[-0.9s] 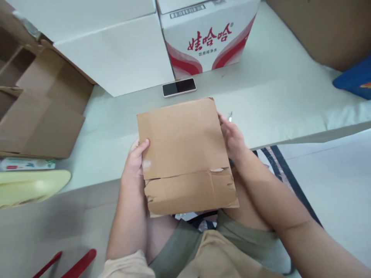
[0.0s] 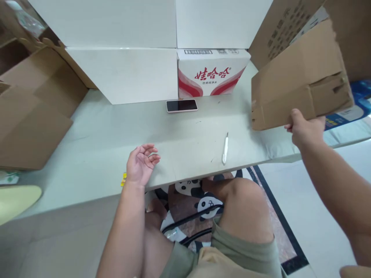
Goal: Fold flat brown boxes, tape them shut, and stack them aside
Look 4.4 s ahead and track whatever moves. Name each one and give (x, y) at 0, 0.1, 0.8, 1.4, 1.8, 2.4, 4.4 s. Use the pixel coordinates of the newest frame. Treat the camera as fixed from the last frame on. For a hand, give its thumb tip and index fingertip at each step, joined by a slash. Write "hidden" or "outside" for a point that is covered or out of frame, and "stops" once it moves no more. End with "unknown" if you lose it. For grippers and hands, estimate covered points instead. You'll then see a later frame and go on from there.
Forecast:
brown cardboard box: (301, 81) (293, 75) (250, 66) (248, 85) stops
brown cardboard box: (30, 130) (30, 130) (30, 130) (30, 130) (30, 130) (121, 118) (169, 163)
left hand: (142, 145)/(151, 147) (142, 144)/(151, 146) (124, 140)/(139, 140) (80, 159)/(91, 155) (60, 169)/(68, 163) (47, 190)/(68, 187) (153, 152)/(144, 136)
right hand: (289, 114)/(297, 110) (282, 105)/(288, 102) (251, 89)/(257, 81) (156, 118)/(150, 110) (7, 156)/outside (142, 134)/(130, 122) (196, 171)/(183, 161)

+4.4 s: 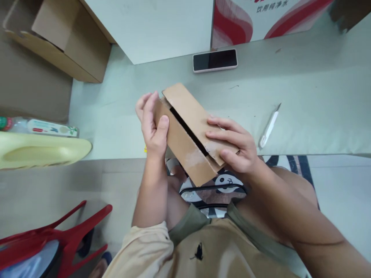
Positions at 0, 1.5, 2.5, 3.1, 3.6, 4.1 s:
brown cardboard box: (188, 135) (201, 88) (192, 116) (195, 114) (199, 109) (198, 107)
white utility knife: (270, 127) (270, 127) (267, 126) (266, 125) (283, 121) (248, 163)
right hand: (220, 152)/(204, 136) (241, 132)/(230, 98) (254, 113)/(246, 113) (263, 124)/(261, 117) (264, 111)/(269, 103) (228, 151)/(222, 144)

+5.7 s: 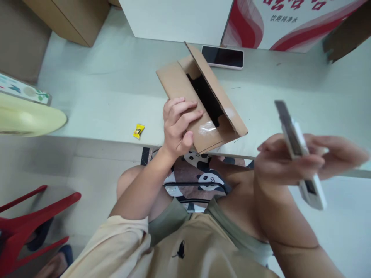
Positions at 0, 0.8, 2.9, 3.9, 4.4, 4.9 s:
brown cardboard box: (202, 100) (204, 93) (200, 87) outside outside outside
white utility knife: (301, 157) hidden hidden (232, 120) stops
left hand: (191, 132)/(196, 118) (147, 99)/(162, 99) (159, 99)/(159, 95) (133, 88)/(132, 74) (143, 88)/(143, 76) (145, 83)/(149, 72)
right hand: (279, 144)/(264, 141) (228, 127)/(225, 115) (258, 101)/(240, 92) outside outside (358, 53)/(366, 48)

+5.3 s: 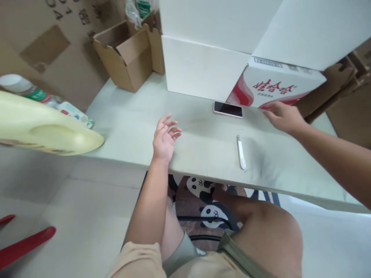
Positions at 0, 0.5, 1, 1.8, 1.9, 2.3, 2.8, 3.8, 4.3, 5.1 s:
brown cardboard box: (125, 58) (125, 58) (134, 61) (221, 138) (222, 138) (223, 136) (225, 142) (204, 129) (224, 124) (204, 145)
left hand: (167, 126)/(169, 116) (118, 126)/(128, 125) (116, 126)/(124, 125) (186, 125)/(186, 114) (192, 125)/(191, 115) (216, 130)/(207, 113) (214, 142)/(204, 131) (186, 121)/(185, 115) (207, 133)/(204, 145) (213, 142)/(219, 132)
right hand: (265, 114)/(263, 109) (146, 86)/(140, 76) (124, 76)/(123, 73) (261, 156)/(260, 144) (264, 158)/(272, 141) (274, 157)/(278, 135) (262, 155)/(281, 144) (261, 149)/(251, 139) (257, 156)/(250, 135) (246, 151)/(239, 141)

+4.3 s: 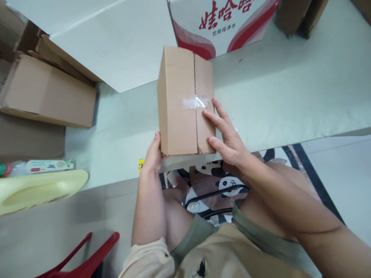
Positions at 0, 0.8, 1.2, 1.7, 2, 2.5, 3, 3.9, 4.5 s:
brown cardboard box: (187, 102) (173, 138) (172, 138) (176, 137) (170, 138) (170, 138) (171, 138) (173, 138) (167, 141)
white utility knife: hidden (211, 122) (217, 120) (242, 113) (211, 151) (204, 150) (202, 152) (216, 128) (221, 120)
left hand: (160, 130)/(170, 139) (153, 145)/(163, 126) (153, 145)/(162, 127) (158, 148)/(164, 129) (158, 148)/(164, 131) (161, 150)/(165, 129) (160, 150)/(166, 130) (160, 150)/(167, 130) (144, 152)/(145, 138)
right hand: (208, 139)/(199, 112) (208, 130)/(200, 120) (221, 128)/(217, 116) (224, 118)/(233, 111) (194, 160)/(184, 148) (189, 156)/(178, 152) (189, 154)/(180, 150) unknown

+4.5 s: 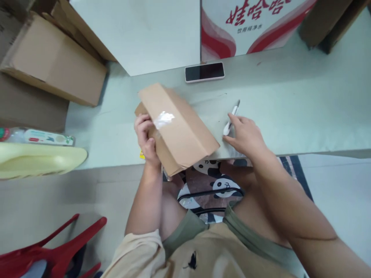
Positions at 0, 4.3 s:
brown cardboard box: (177, 130) outside
left hand: (154, 137)/(155, 124) (142, 121)/(148, 115)
right hand: (224, 136)/(227, 115) outside

